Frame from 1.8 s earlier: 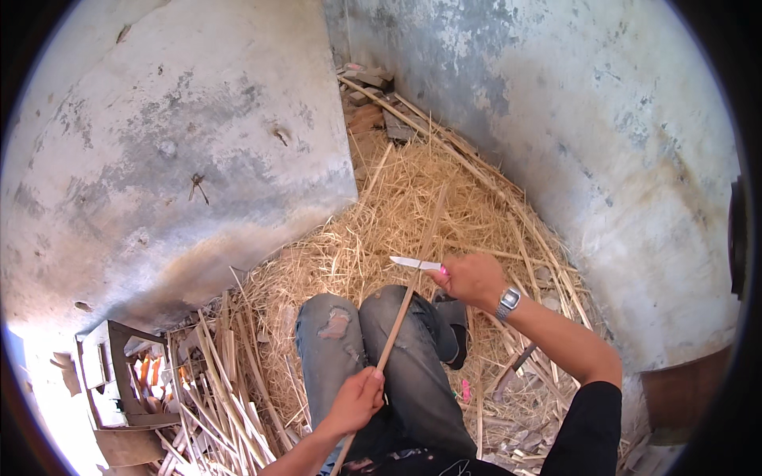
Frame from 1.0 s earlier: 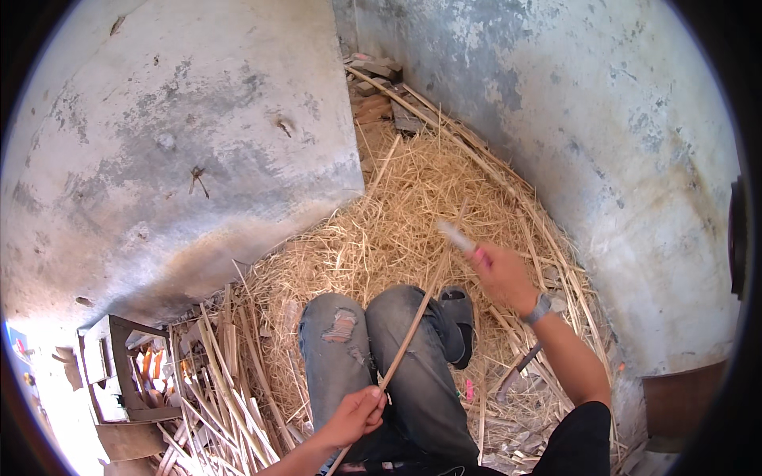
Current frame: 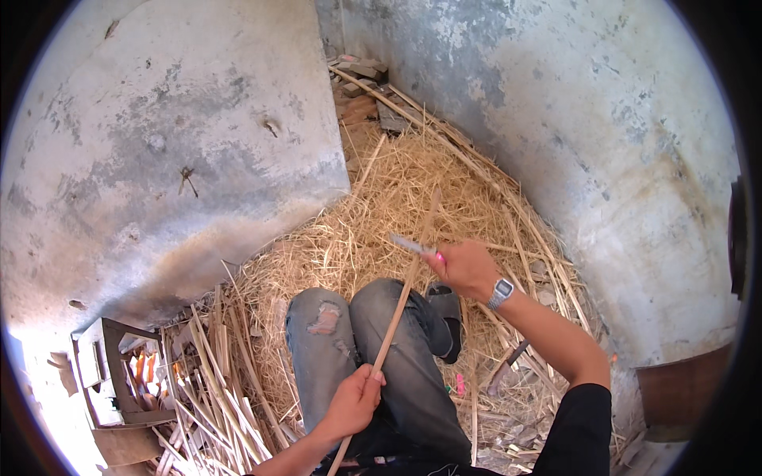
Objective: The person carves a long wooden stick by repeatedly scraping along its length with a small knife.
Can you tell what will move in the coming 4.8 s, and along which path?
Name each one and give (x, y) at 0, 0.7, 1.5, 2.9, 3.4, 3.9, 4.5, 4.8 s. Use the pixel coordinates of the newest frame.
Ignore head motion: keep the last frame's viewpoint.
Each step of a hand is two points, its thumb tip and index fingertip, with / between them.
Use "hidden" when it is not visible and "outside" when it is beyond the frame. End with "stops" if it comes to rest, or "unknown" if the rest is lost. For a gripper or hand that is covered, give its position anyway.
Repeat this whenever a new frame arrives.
long thin wooden stick: (392, 331) (402, 329) (395, 336) (397, 335) (413, 338) (412, 338) (407, 350) (409, 347)
small knife with pink handle: (431, 253) (480, 205) (418, 315) (431, 294) (489, 193) (458, 251) stops
left hand: (378, 375)/(383, 387) (371, 393)/(375, 380) (385, 384)/(381, 361) (389, 377)/(398, 361) (385, 396)/(403, 386) (389, 389)/(406, 378) (264, 399)/(104, 377) unknown
right hand: (423, 262)/(448, 268) (477, 209)/(484, 229) (411, 321)/(441, 321) (421, 297)/(448, 308) (481, 194)/(493, 217) (434, 260)/(458, 262) (434, 249)/(440, 258) (438, 252)/(442, 261)

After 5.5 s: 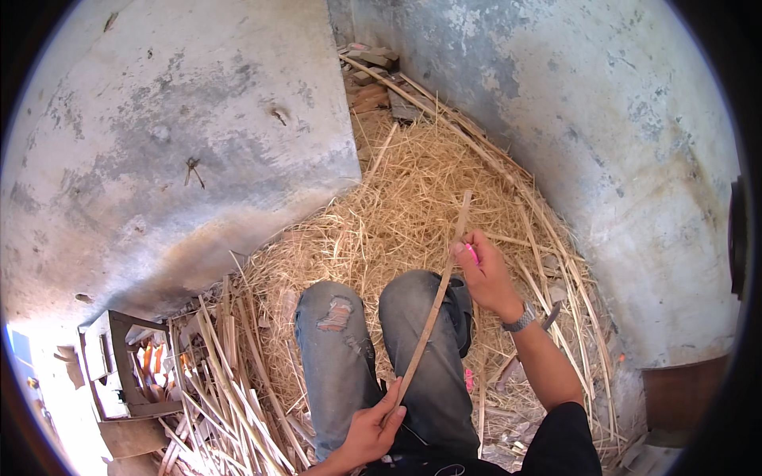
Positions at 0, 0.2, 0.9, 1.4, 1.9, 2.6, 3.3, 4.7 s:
long thin wooden stick: (426, 331) (425, 331) (424, 332) (426, 335) (412, 333) (423, 332) (413, 331) (390, 224)
small knife with pink handle: (468, 248) (473, 224) (468, 218) (469, 222) (434, 315) (432, 359) (423, 340) (439, 124)
left hand: (405, 413)/(394, 380) (402, 409)/(398, 379) (403, 404)/(405, 375) (404, 406)/(405, 377) (398, 398)/(399, 371) (401, 395)/(408, 368) (397, 390)/(401, 362) (362, 278)/(385, 246)
right hand: (459, 245)/(463, 255) (472, 229)/(479, 239) (471, 215)/(478, 239) (472, 221)/(477, 243) (434, 313)/(441, 328) (430, 364)/(450, 357) (416, 348)/(445, 339) (437, 135)/(422, 162)

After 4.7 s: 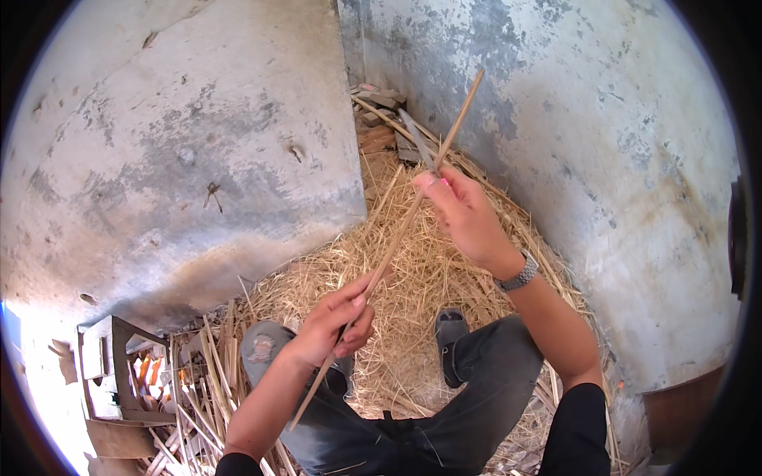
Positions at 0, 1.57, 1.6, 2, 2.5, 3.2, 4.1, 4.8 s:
long thin wooden stick: (389, 252) (405, 258) (408, 258) (412, 261) (408, 263) (406, 265) (402, 264) (448, 242)
small knife with pink handle: (432, 168) (476, 218) (469, 224) (446, 225) (435, 233) (426, 241) (410, 270) (478, 208)
left hand: (363, 297)/(385, 272) (381, 312)/(392, 280) (384, 313)/(395, 281) (394, 308)/(403, 275) (393, 306)/(400, 275) (394, 306)/(400, 274) (390, 301)/(398, 271) (401, 314)/(405, 291)
right hand: (430, 177)/(417, 200) (484, 211)/(477, 225) (478, 214)/(474, 229) (446, 233)/(446, 246) (436, 238)/(441, 258) (434, 234)/(442, 255) (420, 259)/(427, 275) (453, 219)/(455, 232)

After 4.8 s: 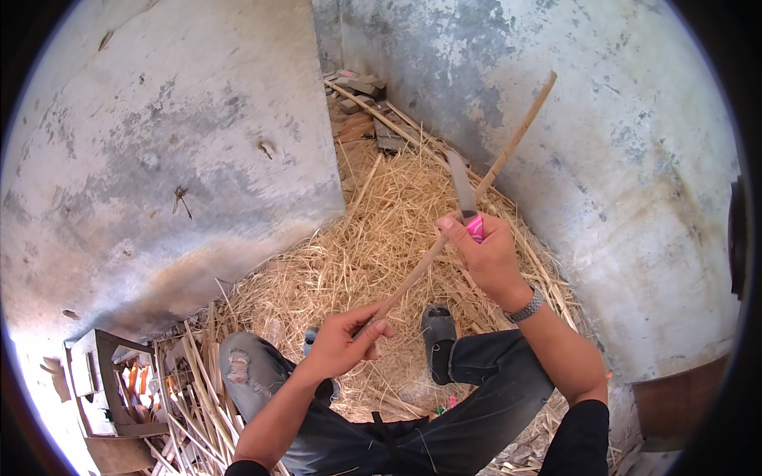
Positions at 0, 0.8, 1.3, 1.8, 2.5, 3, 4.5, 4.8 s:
long thin wooden stick: (436, 250) (367, 229) (431, 244) (456, 264) (451, 277) (414, 275) (419, 287) (407, 284)
small knife with pink handle: (469, 213) (457, 251) (444, 244) (542, 206) (543, 212) (427, 287) (473, 241) (442, 282)
left hand: (385, 327)/(389, 300) (343, 296)/(362, 286) (380, 316)/(407, 317) (378, 338)/(395, 329) (393, 330)/(415, 315) (390, 318)/(400, 291) (382, 328)/(403, 319) (368, 331)/(392, 317)
right hand: (442, 226)/(443, 239) (438, 287)/(444, 274) (414, 265)/(420, 268) (528, 192)/(513, 205) (523, 205)/(519, 226) (422, 288)/(443, 292) (459, 240)/(465, 253) (428, 296)/(446, 299)

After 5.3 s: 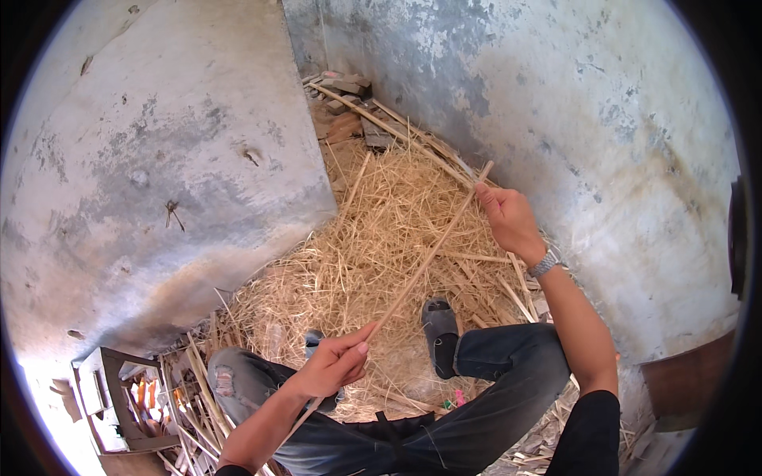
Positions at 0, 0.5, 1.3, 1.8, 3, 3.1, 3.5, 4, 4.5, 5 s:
long thin wooden stick: (400, 297) (379, 288) (393, 286) (416, 300) (368, 312) (374, 314) (374, 311) (388, 317) (384, 315) (372, 311)
small knife with pink handle: (482, 187) (438, 244) (530, 185) (520, 184) (448, 221) (473, 199) (479, 204) (466, 215) (456, 203) (431, 221)
left hand: (365, 348)/(381, 321) (349, 332)/(369, 313) (349, 350)/(367, 326) (362, 359)/(383, 337) (339, 346)/(367, 331) (336, 350)/(369, 336) (339, 346)/(377, 337) (358, 348)/(384, 336) (360, 342)/(385, 327) (353, 334)/(379, 318)
right hand: (475, 188)/(490, 218) (438, 256)/(446, 245) (524, 183)/(521, 188) (500, 184)/(485, 185) (441, 234)/(456, 243) (464, 208)/(474, 221) (485, 206)/(481, 222) (462, 223)/(469, 238) (443, 223)/(454, 241) (421, 249)/(432, 262)

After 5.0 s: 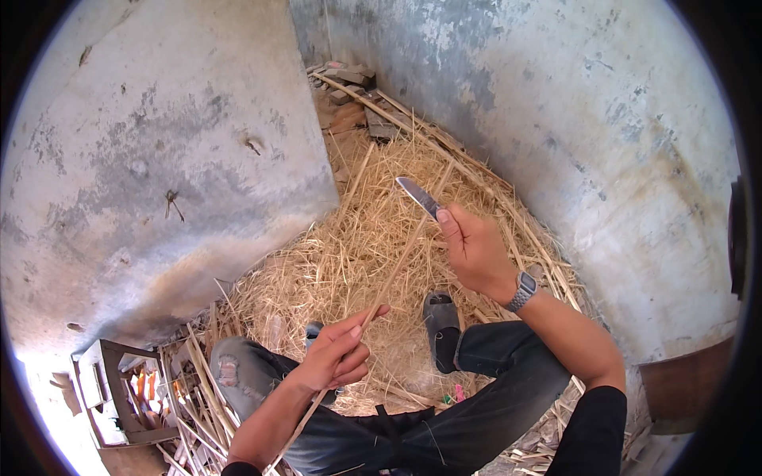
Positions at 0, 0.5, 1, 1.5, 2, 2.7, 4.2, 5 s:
long thin wooden stick: (376, 305) (403, 299) (429, 258) (407, 258) (402, 247) (418, 261) (378, 263) (417, 260)
small knife with pink handle: (439, 214) (461, 209) (510, 181) (431, 250) (438, 229) (498, 175) (445, 241) (439, 241)
left hand: (357, 327)/(383, 312) (371, 334)/(400, 322) (364, 350)/(371, 320) (362, 338)/(374, 312) (353, 339)/(367, 314) (359, 347)/(375, 323) (345, 315)/(375, 299) (380, 341)/(390, 318)
right hand: (428, 242)/(439, 256) (435, 223)/(438, 232) (509, 184)/(505, 204) (445, 231)/(449, 244) (449, 224)/(451, 237) (492, 181)/(495, 203) (419, 252)/(423, 254) (448, 237)/(457, 249)

